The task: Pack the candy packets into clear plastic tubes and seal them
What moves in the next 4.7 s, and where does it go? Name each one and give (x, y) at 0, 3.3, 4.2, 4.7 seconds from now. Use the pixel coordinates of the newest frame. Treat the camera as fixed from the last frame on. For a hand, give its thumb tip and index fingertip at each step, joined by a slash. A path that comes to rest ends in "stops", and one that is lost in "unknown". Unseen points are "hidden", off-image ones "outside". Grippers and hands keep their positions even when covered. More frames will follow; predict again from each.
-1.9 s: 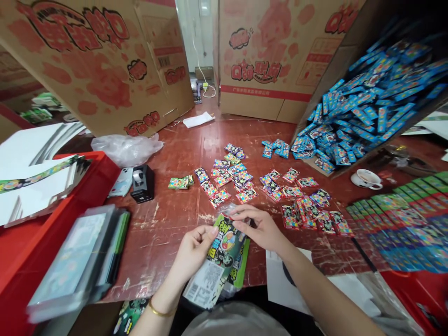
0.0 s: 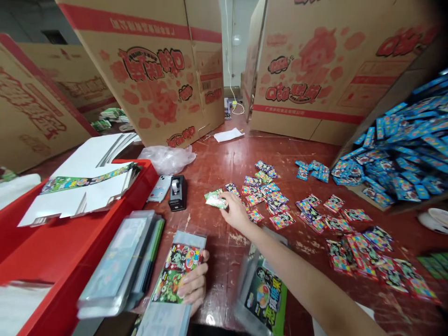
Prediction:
clear sleeve with green printed card: (174, 287) (202, 255) (232, 303) (273, 330)
red candy packet: (185, 258) (210, 237) hidden hidden
green candy packet: (216, 201) (244, 235) stops
purple candy packet: hidden (273, 201) (283, 199) (275, 230)
left hand: (199, 265)/(201, 244) (220, 242)/(221, 237) (231, 250)/(240, 254) (266, 280)/(266, 275)
right hand: (224, 209)/(219, 200) (292, 185)/(294, 179) (278, 199)/(285, 192) (288, 229)/(291, 215)

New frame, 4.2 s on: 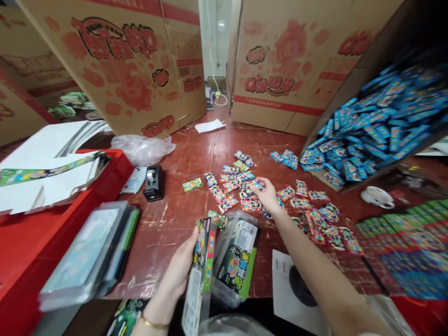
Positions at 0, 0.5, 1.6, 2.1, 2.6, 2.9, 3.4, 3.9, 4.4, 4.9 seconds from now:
clear sleeve with green printed card: (199, 275) (229, 288) (226, 275) (230, 272) (234, 270) (236, 269) (234, 294) (225, 297) (218, 307) (218, 311)
purple candy packet: (256, 186) (244, 211) hidden hidden hidden hidden hidden hidden hidden hidden
blue candy packet: hidden hidden (281, 202) (274, 204) (280, 214) (286, 223) (237, 228) (218, 241) hidden hidden
left hand: (201, 231)/(210, 234) (226, 250)/(229, 248) (216, 240)/(217, 236) unknown
right hand: (249, 185)/(256, 179) (246, 206)/(251, 195) (242, 222)/(239, 214) (271, 208)/(274, 196) unknown

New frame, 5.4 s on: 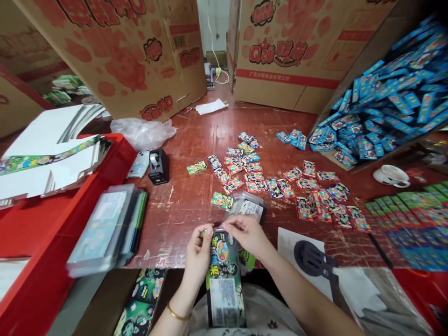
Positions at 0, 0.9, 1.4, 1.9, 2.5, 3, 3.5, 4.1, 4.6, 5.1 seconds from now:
clear sleeve with green printed card: (225, 278) (222, 282) (213, 225) (230, 270) (235, 292) (238, 294) (239, 293) (236, 281) (253, 252) (221, 220)
dark round slotted stand: (310, 259) (310, 259) (310, 259) (310, 259) (310, 259) (310, 259) (310, 259) (310, 259) (317, 253) (354, 237)
white label sheet: (302, 264) (302, 264) (302, 264) (302, 264) (302, 264) (302, 264) (302, 264) (302, 264) (302, 264) (309, 254)
left hand: (211, 229)/(213, 228) (214, 242)/(211, 233) (177, 215)/(176, 214) (240, 256)/(233, 214) (221, 241)/(221, 240) (227, 242)/(226, 242) (230, 239)/(231, 235) (239, 241)/(231, 232) (262, 207)/(252, 202) (295, 239)/(299, 219)
right hand: (222, 225)/(221, 227) (219, 231)/(220, 229) (241, 227)/(236, 227) (262, 210)/(261, 207) (245, 237)/(243, 231) (246, 244)/(246, 240) (245, 238)/(242, 235) (246, 235)/(243, 234) (320, 265)/(321, 236) (338, 241)/(345, 228)

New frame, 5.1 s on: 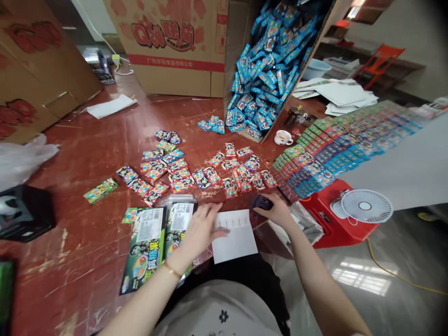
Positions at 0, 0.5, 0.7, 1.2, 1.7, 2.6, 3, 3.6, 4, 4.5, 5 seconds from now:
clear sleeve with green printed card: (143, 249) (143, 249) (143, 249) (143, 249) (143, 249) (143, 249) (143, 249) (149, 251) (140, 264) (158, 327) (156, 332)
dark round slotted stand: (262, 203) (265, 205) (265, 205) (265, 205) (263, 205) (238, 228) stops
white label sheet: (233, 235) (232, 240) (231, 256) (237, 260) (232, 242) (232, 242) (232, 249) stops
left hand: (220, 228)/(220, 208) (221, 222)/(217, 230) (211, 219)/(208, 232) (213, 217)/(210, 225) (221, 213)/(219, 214) (222, 213)/(218, 214) (221, 214)/(217, 214) (170, 253)/(132, 238) (149, 280)/(98, 268) (131, 273)/(139, 267) (129, 274)/(144, 260)
right hand: (256, 210)/(259, 196) (237, 217)/(237, 219) (237, 212)/(238, 220) (242, 208)/(249, 222) (261, 212)/(264, 196) (246, 203)/(244, 206) (240, 206)/(230, 193) (200, 229)/(205, 201) (136, 229)/(153, 183) (143, 245)/(143, 201) (141, 266)/(117, 236)

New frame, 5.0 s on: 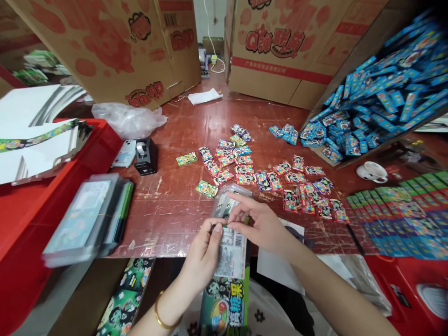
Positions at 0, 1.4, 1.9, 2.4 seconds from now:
clear sleeve with green printed card: (225, 280) (225, 237) (225, 277) (230, 275)
left hand: (221, 226)/(226, 222) (207, 209)/(197, 192) (230, 235)/(225, 227) (228, 219)/(233, 220)
right hand: (232, 226)/(223, 195) (256, 220)/(266, 197) (245, 227)/(243, 211) (237, 217)/(240, 219)

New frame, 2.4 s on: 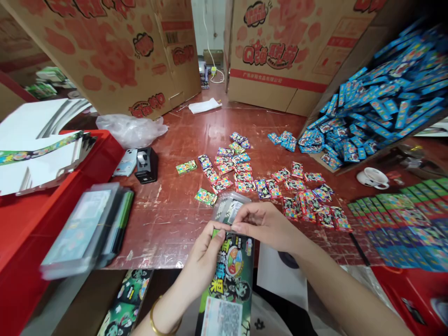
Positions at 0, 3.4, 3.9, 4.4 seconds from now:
clear sleeve with green printed card: (227, 289) (294, 213) hidden hidden
clear sleeve with green printed card: (234, 220) hidden hidden (242, 228)
right hand: (233, 228)/(236, 230) (330, 265)/(310, 243) unknown

